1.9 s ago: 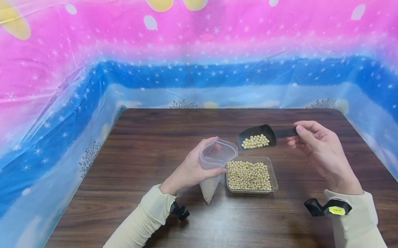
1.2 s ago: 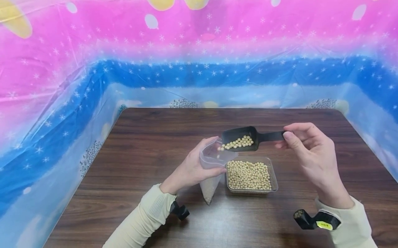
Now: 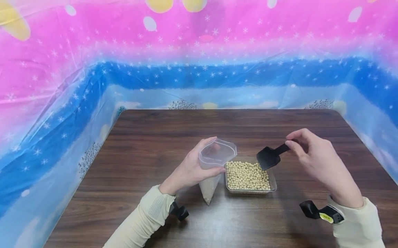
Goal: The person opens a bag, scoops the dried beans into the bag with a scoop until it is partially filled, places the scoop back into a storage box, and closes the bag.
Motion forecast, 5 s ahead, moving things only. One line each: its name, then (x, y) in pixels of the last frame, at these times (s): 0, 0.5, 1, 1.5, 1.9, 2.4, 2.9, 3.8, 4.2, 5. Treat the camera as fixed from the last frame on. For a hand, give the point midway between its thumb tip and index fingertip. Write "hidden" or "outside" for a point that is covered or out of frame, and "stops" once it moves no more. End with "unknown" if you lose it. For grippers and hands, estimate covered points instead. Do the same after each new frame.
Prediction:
black plastic scoop: (271, 156) (262, 165) (256, 166) (264, 156) (269, 143) (250, 137) (246, 139) (256, 140) (269, 159) (254, 166)
right hand: (279, 140) (273, 149) (267, 152) (278, 145) (286, 136) (277, 132) (275, 133) (286, 131) (276, 141) (266, 151)

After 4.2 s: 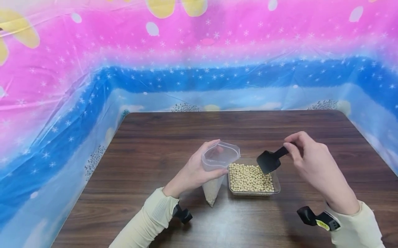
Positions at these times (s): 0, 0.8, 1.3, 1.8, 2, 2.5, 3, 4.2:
black plastic scoop: (271, 160) (257, 167) (261, 162) (269, 148) (265, 141) (253, 137) (252, 137) (260, 135)
right hand: (278, 142) (269, 152) (276, 149) (282, 138) (284, 134) (279, 132) (281, 131) (293, 130)

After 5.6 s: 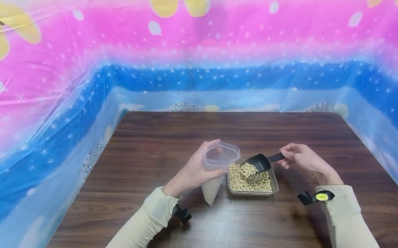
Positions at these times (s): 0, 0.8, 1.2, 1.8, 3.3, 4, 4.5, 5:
black plastic scoop: (260, 164) (265, 140) (253, 136) (251, 137) (255, 170) (258, 166) (266, 150) (255, 137)
right hand: (274, 152) (285, 132) (280, 131) (281, 132) (264, 154) (270, 152) (279, 140) (279, 133)

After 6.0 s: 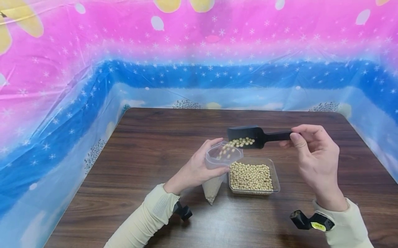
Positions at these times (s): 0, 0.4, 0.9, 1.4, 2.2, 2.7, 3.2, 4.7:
black plastic scoop: (252, 137) (268, 134) (270, 165) (264, 170) (268, 162) (262, 143) (249, 138) (273, 170)
right hand: (284, 133) (296, 129) (277, 149) (278, 159) (283, 156) (285, 139) (275, 132) (280, 156)

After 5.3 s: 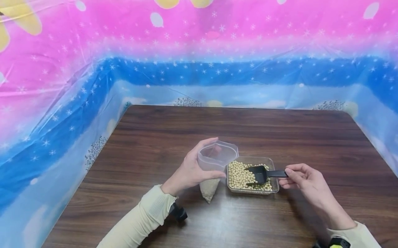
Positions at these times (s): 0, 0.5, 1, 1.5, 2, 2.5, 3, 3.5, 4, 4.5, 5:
black plastic scoop: (261, 174) (261, 172) (269, 154) (254, 142) (246, 144) (245, 147) (274, 169) (266, 174) (259, 175) (262, 171) (273, 154)
right hand: (278, 166) (280, 167) (290, 153) (282, 138) (276, 138) (275, 142) (280, 154) (280, 160) (276, 165) (281, 165) (295, 152)

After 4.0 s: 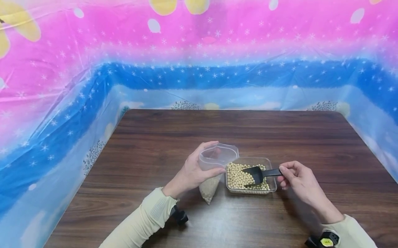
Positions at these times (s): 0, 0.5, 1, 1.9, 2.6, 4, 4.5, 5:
black plastic scoop: (257, 175) (259, 171) (270, 153) (247, 144) (248, 148) (254, 177) (256, 172) (264, 156)
right hand: (273, 164) (278, 164) (291, 151) (276, 137) (277, 141) (270, 166) (274, 165) (284, 152)

